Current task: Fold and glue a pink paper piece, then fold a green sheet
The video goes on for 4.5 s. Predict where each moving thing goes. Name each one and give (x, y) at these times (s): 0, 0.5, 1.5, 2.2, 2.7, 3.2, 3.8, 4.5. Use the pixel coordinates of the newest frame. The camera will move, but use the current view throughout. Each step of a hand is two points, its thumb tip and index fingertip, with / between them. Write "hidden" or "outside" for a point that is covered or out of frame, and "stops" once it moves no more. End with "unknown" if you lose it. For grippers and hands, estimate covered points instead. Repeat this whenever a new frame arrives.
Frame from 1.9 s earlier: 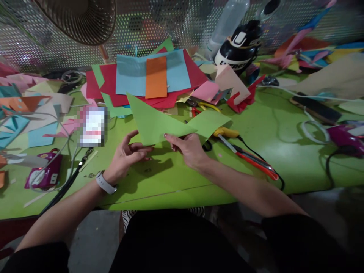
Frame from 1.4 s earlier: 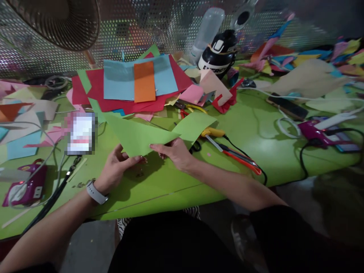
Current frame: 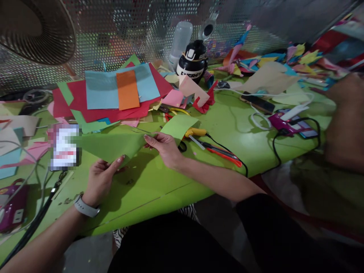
green paper strip: (180, 126) (180, 126) (180, 126) (180, 126) (180, 126) (180, 126) (174, 133) (217, 113)
left hand: (124, 159)/(116, 165) (124, 159)/(117, 168) (132, 167)/(130, 161) (125, 162)/(118, 152) (128, 162)/(125, 158) (129, 163)/(128, 162) (126, 161)/(125, 159) (125, 160)/(123, 158)
right hand: (143, 139)/(146, 142) (149, 135)/(147, 137) (130, 161)/(140, 165) (148, 130)/(146, 126) (124, 157)/(127, 158) (130, 145)/(133, 146) (183, 145)/(167, 135) (249, 105)/(234, 96)

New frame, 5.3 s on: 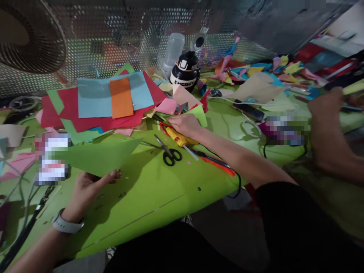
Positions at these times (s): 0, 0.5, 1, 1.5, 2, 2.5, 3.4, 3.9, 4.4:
green folded paper triangle: (100, 157) (105, 161) (111, 170) (109, 168) (107, 169) (109, 171) (116, 179) stops
green paper strip: (196, 117) (188, 124) (178, 134) (178, 134) (174, 128) (157, 119) (128, 139) (123, 124) hidden
stack of colored paper sheets: (109, 100) (109, 100) (109, 100) (109, 100) (109, 100) (109, 100) (109, 100) (103, 100) (100, 103)
left hand: (117, 173)/(117, 172) (122, 179)/(120, 173) (88, 180)/(111, 161) (109, 166)/(111, 163) (112, 168)/(112, 166) (111, 168)/(113, 167) (115, 177)/(120, 172) stops
right hand: (170, 123)/(166, 125) (164, 127)/(157, 120) (148, 177)/(138, 175) (170, 165)/(164, 160) (197, 143)/(187, 129) (180, 112)/(175, 106) (136, 133)/(134, 127) (131, 118)/(127, 110) (126, 107)/(124, 104)

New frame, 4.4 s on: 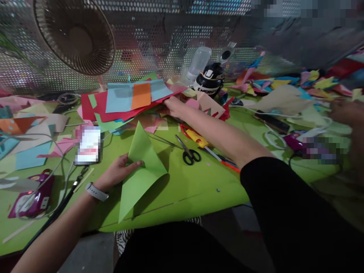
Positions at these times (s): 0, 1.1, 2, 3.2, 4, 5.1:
black-handled scissors: (188, 152) (192, 153) (201, 183) (191, 181) stops
right hand: (154, 105)/(152, 103) (197, 161)/(200, 161) (198, 197)/(200, 183) (191, 189)/(196, 186) stops

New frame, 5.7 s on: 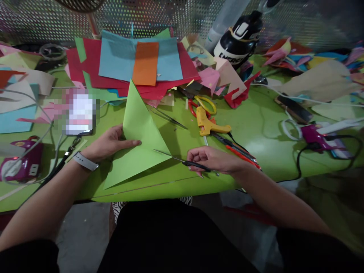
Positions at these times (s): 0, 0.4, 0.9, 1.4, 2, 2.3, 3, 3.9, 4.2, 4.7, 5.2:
green folded paper triangle: (138, 142) (137, 141) (138, 144) (112, 107) (129, 117) (138, 139) (146, 144) (145, 141) stops
black-handled scissors: (185, 162) (183, 162) (182, 163) (178, 148) (161, 127) stops
left hand: (142, 145)/(144, 134) (142, 145)/(144, 134) (142, 147)/(144, 135) (111, 111)/(109, 108) (128, 128)/(119, 137) (139, 157)/(142, 160) (136, 168)/(141, 163) (133, 157)/(131, 158) (141, 165)/(145, 154) (161, 190)/(154, 154) (159, 190)/(154, 151)
right hand: (186, 170)/(191, 167) (185, 170)/(190, 167) (182, 172)/(188, 166) (176, 157)/(181, 154) (175, 126)/(168, 118) (158, 158)/(146, 151) (164, 156)/(159, 156) (155, 153)/(160, 154) (155, 152)/(160, 154) (156, 153)/(160, 154) (160, 155)/(162, 153)

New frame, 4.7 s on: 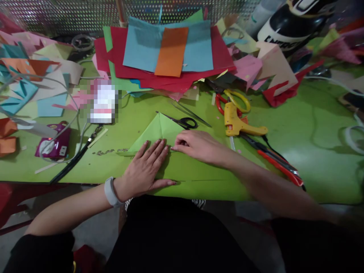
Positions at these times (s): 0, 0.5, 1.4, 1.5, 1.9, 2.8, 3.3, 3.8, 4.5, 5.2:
left hand: (175, 186)/(171, 147) (173, 185)/(172, 145) (171, 183)/(173, 147) (171, 183)/(173, 147) (172, 182)/(172, 147) (156, 181)/(157, 147) (157, 181)/(157, 146) (152, 181)/(153, 147) (116, 171)/(116, 145) (145, 157)/(157, 154)
right hand: (172, 147)/(177, 149) (177, 149)/(179, 148) (208, 138)/(209, 142) (207, 140)/(203, 137) (166, 183)/(163, 146) (166, 182)/(165, 144) (164, 183)/(159, 147) (196, 176)/(199, 138) (202, 167)/(200, 142) (180, 152)/(175, 151)

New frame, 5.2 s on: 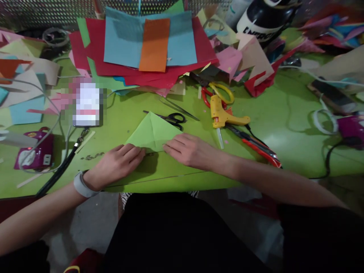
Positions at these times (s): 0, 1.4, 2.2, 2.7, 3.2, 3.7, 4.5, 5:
left hand: (136, 159)/(149, 153) (145, 148)/(148, 142) (164, 173)/(164, 139) (164, 172)/(167, 140) (164, 171)/(165, 140) (165, 173)/(165, 142) (137, 182)/(134, 147) (129, 157)/(124, 143)
right hand: (171, 149)/(166, 149) (163, 144)/(166, 144) (169, 143)/(172, 144) (196, 135)/(197, 138) (164, 173)/(161, 145) (166, 175)/(162, 146) (183, 172)/(183, 143) (184, 173)/(181, 142)

